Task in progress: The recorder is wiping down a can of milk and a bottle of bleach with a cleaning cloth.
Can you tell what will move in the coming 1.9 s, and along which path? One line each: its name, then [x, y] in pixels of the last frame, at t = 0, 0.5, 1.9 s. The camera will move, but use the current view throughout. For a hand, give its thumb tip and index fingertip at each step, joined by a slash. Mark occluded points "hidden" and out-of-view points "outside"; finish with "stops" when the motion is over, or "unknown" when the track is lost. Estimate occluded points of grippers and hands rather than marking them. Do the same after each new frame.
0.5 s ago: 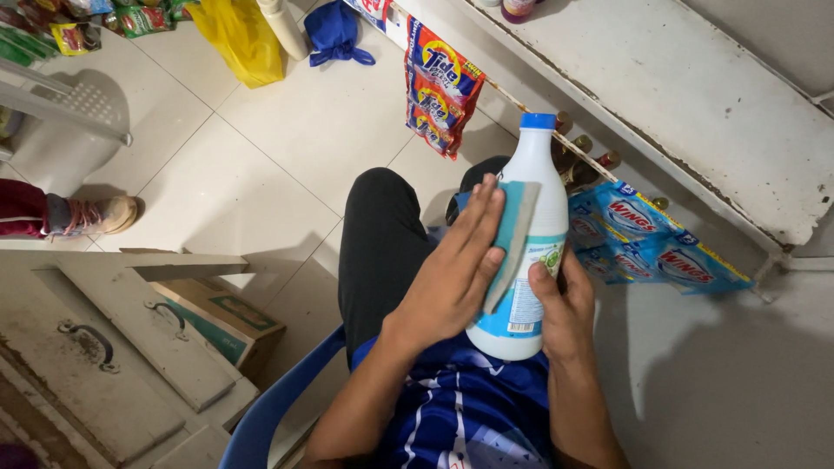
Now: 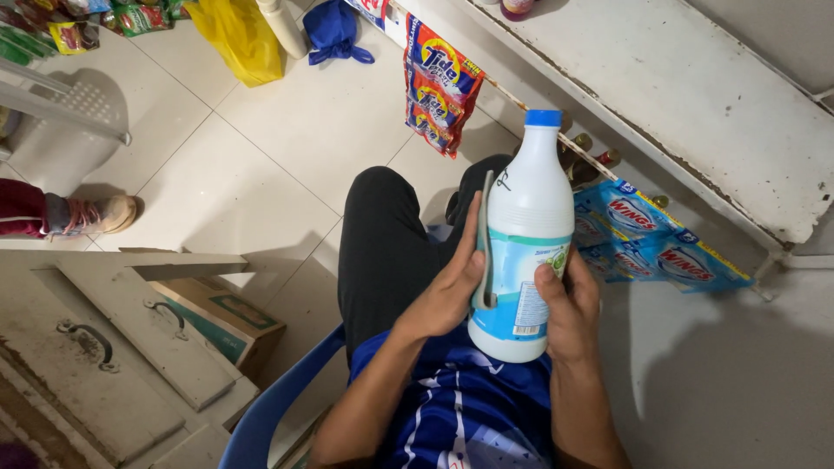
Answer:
teal and gray cleaning cloth: [485, 242] [461, 243] [474, 253]
left hand: [479, 251]/[478, 196] [447, 250]/[470, 258] [462, 233]/[478, 184]
right hand: [540, 267]/[537, 244] [538, 268]/[533, 247] [505, 295]/[521, 253]

